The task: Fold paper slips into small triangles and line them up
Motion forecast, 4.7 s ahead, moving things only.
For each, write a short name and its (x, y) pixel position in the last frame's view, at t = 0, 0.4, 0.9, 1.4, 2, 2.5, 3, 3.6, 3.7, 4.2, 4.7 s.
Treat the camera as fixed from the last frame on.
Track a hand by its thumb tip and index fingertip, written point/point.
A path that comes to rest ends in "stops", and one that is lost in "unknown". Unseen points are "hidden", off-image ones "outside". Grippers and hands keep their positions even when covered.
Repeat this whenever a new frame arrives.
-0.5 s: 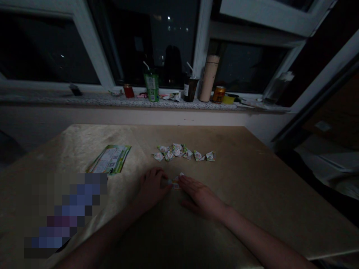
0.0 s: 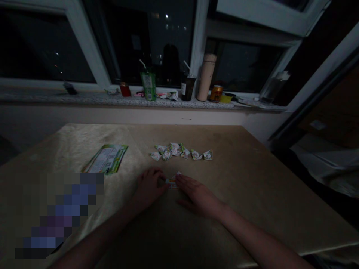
left hand: (166, 184)/(165, 180) (167, 185)/(170, 183) (165, 193)/(174, 187) (165, 195)/(177, 187) (168, 199)/(179, 190) (164, 188)/(168, 187) (165, 178)/(161, 177) (165, 179)/(162, 177) (165, 179)/(162, 177) (164, 180)/(162, 178) (162, 182)/(163, 177)
right hand: (179, 203)/(173, 182) (180, 204)/(174, 182) (180, 203)/(174, 182) (179, 203)/(174, 182) (178, 196)/(169, 179) (172, 198)/(168, 181) (171, 203)/(167, 181) stops

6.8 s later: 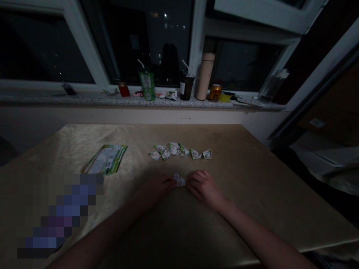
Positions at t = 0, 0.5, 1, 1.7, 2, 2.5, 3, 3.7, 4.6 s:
left hand: (172, 186)/(177, 184) (173, 185)/(172, 185) (172, 185)/(166, 182) (174, 181)/(171, 183) (175, 181)/(171, 182) (173, 181)/(171, 179) (173, 177)/(170, 178) (172, 177)/(171, 177) (188, 221)/(189, 189)
right hand: (187, 188)/(185, 187) (187, 182)/(187, 183) (183, 182)/(186, 182) (182, 182)/(187, 182) (182, 180)/(186, 182) (183, 181)/(185, 182) (185, 179)/(185, 179) (187, 178)/(185, 179) (187, 176)/(186, 178)

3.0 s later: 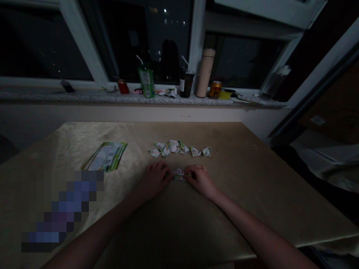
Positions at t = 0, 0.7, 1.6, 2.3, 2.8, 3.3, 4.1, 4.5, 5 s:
left hand: (172, 174)/(170, 175) (172, 174)/(170, 175) (187, 217)/(188, 186) (186, 222)/(190, 184) (186, 222)/(190, 188) (188, 216)/(183, 188) (185, 217)/(182, 185) (187, 216)/(184, 184) (186, 209)/(179, 181)
right hand: (185, 177)/(184, 176) (186, 175)/(185, 176) (186, 174)/(185, 175) (185, 176)/(183, 175) (188, 190)/(183, 181) (188, 187)/(183, 182) (189, 186)/(182, 181) (189, 186)/(183, 181) (183, 192)/(179, 179)

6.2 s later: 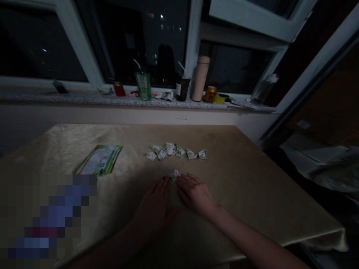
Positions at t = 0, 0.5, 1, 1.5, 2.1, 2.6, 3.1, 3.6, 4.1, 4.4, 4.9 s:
folded white and green paper slip: (176, 176) (177, 176) (176, 176) (177, 176) (177, 176) (177, 177) (177, 178) (176, 176) (177, 181) (177, 185) (174, 181)
left hand: (179, 207)/(173, 183) (173, 202)/(172, 183) (171, 202)/(167, 184) (173, 206)/(167, 184) (176, 211)/(167, 184) (168, 183)/(166, 170) (168, 180)/(173, 172) (166, 181)/(171, 172) (166, 181)/(172, 180) (163, 184)/(172, 185) (179, 210)/(183, 187)
right hand: (180, 191)/(175, 183) (187, 188)/(182, 183) (188, 187)/(183, 183) (188, 185)/(184, 182) (188, 186)/(184, 183) (189, 185)/(184, 181) (186, 183)/(184, 173) (183, 180)/(179, 176) (183, 183)/(184, 184) (183, 187)/(186, 185) (182, 183)/(185, 184)

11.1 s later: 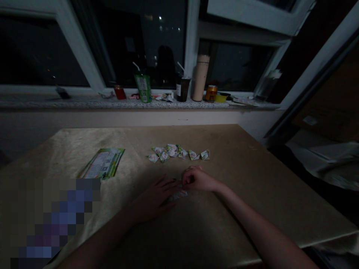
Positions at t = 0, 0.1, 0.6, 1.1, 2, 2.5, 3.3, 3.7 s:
folded white and green paper slip: (179, 194) (177, 194) (173, 195) (172, 194) stops
left hand: (175, 204)/(185, 189) (175, 202)/(183, 187) (172, 196)/(179, 194) (168, 203)/(167, 199) (168, 198)/(168, 199) (171, 204)/(169, 197) (163, 197)/(166, 196) (168, 200)/(168, 196)
right hand: (183, 189)/(184, 187) (182, 193)/(183, 188) (177, 204)/(179, 197) (175, 199)/(176, 196) (174, 199)/(174, 195) stops

